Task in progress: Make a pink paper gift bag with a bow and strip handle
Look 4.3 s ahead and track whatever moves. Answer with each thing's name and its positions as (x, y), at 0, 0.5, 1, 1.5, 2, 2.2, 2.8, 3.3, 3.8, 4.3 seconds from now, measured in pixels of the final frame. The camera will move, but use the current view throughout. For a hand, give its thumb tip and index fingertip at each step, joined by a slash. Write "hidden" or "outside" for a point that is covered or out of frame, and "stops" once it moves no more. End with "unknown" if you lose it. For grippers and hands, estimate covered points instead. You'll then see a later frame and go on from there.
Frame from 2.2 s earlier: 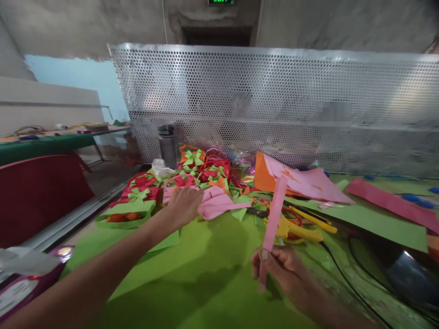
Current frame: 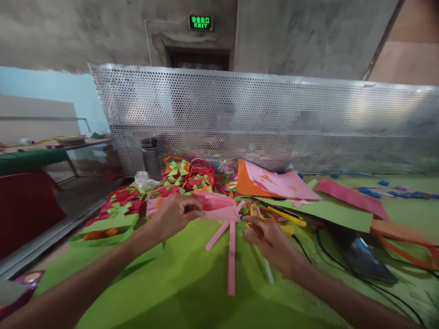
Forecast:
pink folded paper bag: (217, 207) (222, 228) (217, 241) (217, 242) (214, 239) (224, 247) (224, 248) (226, 230) (215, 242) (219, 240)
left hand: (203, 212)/(200, 215) (209, 231)/(211, 233) (220, 252)/(224, 252) (219, 251)/(227, 250) (210, 249)/(225, 253) (215, 255)/(230, 262) (224, 272)/(230, 264) (199, 250)/(207, 231) (192, 217)/(225, 236) (199, 222)/(227, 237)
right hand: (242, 233)/(239, 226) (236, 250)/(244, 260) (234, 261)/(230, 253) (232, 259)/(228, 236) (239, 272)/(227, 266) (239, 276)/(231, 269) (251, 271)/(240, 275) (250, 255)/(241, 258) unknown

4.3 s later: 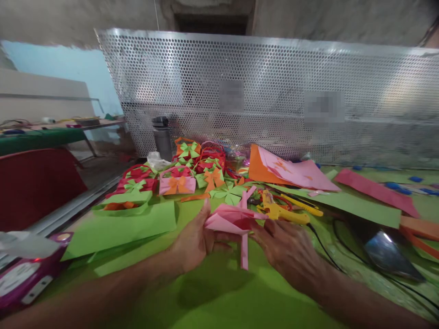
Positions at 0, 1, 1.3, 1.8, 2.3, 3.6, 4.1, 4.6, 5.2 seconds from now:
pink folded paper bag: (232, 220) (242, 220) (235, 216) (236, 220) (238, 219) (238, 221) (244, 222) stops
left hand: (211, 202)/(239, 218) (222, 212)/(239, 213) (222, 233)/(232, 202) (229, 237)/(236, 204) (228, 238)/(239, 206) (229, 222)/(240, 217) (229, 227)/(228, 240) (229, 227)/(229, 237) (234, 238)/(236, 221)
right hand: (263, 235)/(252, 229) (233, 227)/(230, 246) (231, 218)/(221, 227) (226, 230)/(224, 241) (225, 233)/(220, 239) unknown

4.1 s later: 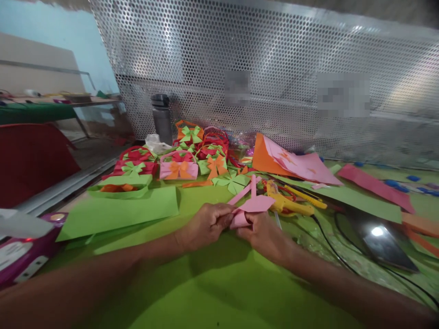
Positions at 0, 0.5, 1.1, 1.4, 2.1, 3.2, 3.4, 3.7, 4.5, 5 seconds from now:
left hand: (235, 215)/(233, 227) (234, 215)/(234, 224) (240, 225)/(240, 209) (232, 221)/(239, 208) (232, 219)/(239, 206) (231, 222)/(240, 208) (233, 222)/(240, 208) (234, 221)/(241, 208) (229, 220)/(239, 207) (226, 220)/(240, 206)

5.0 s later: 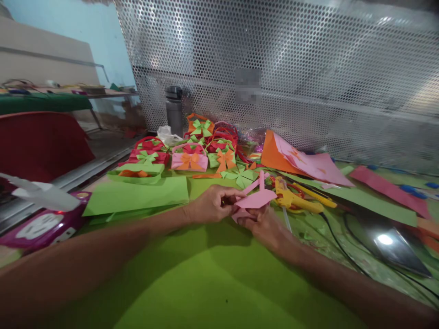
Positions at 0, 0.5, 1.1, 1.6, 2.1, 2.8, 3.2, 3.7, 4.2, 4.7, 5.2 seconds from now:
right hand: (241, 218)/(235, 219) (241, 219)/(234, 219) (241, 219)/(234, 218) (242, 219)/(237, 224) (241, 218)/(238, 226) (244, 218)/(235, 214) (247, 221)/(239, 217) (248, 225)/(244, 220) (247, 227)/(245, 227) (248, 215)/(247, 223) (246, 209)/(241, 212)

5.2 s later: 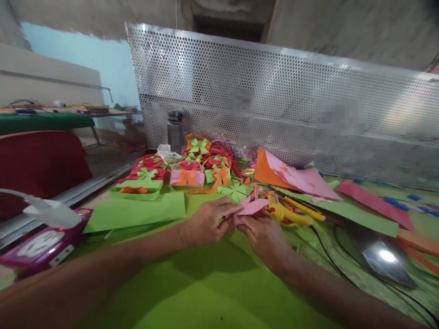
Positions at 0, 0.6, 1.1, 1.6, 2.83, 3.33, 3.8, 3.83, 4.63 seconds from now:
pink folded paper bag: (249, 210) (246, 211) (239, 210) (240, 203) (239, 214) (236, 210) stops
left hand: (232, 218)/(245, 207) (235, 223)/(241, 197) (229, 215)/(233, 193) (233, 210)/(231, 184) (229, 216)/(231, 219) (242, 241)/(236, 241) unknown
right hand: (241, 223)/(236, 227) (244, 224)/(234, 223) (247, 218)/(237, 205) (248, 214)/(241, 204) (248, 216)/(245, 208) (248, 215)/(243, 197) (248, 218)/(243, 198) stops

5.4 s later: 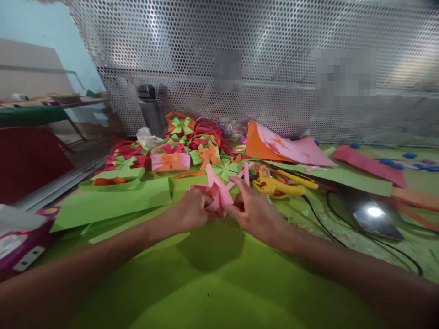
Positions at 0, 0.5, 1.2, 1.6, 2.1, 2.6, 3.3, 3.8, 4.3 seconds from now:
left hand: (220, 216)/(211, 222) (222, 216)/(217, 223) (222, 218)/(213, 224) (222, 212)/(221, 223) (214, 225)/(209, 228) (211, 225)/(212, 222) (217, 225)/(213, 225) (221, 222)/(213, 221) (221, 223)/(213, 222)
right hand: (230, 207)/(229, 179) (232, 206)/(224, 184) stops

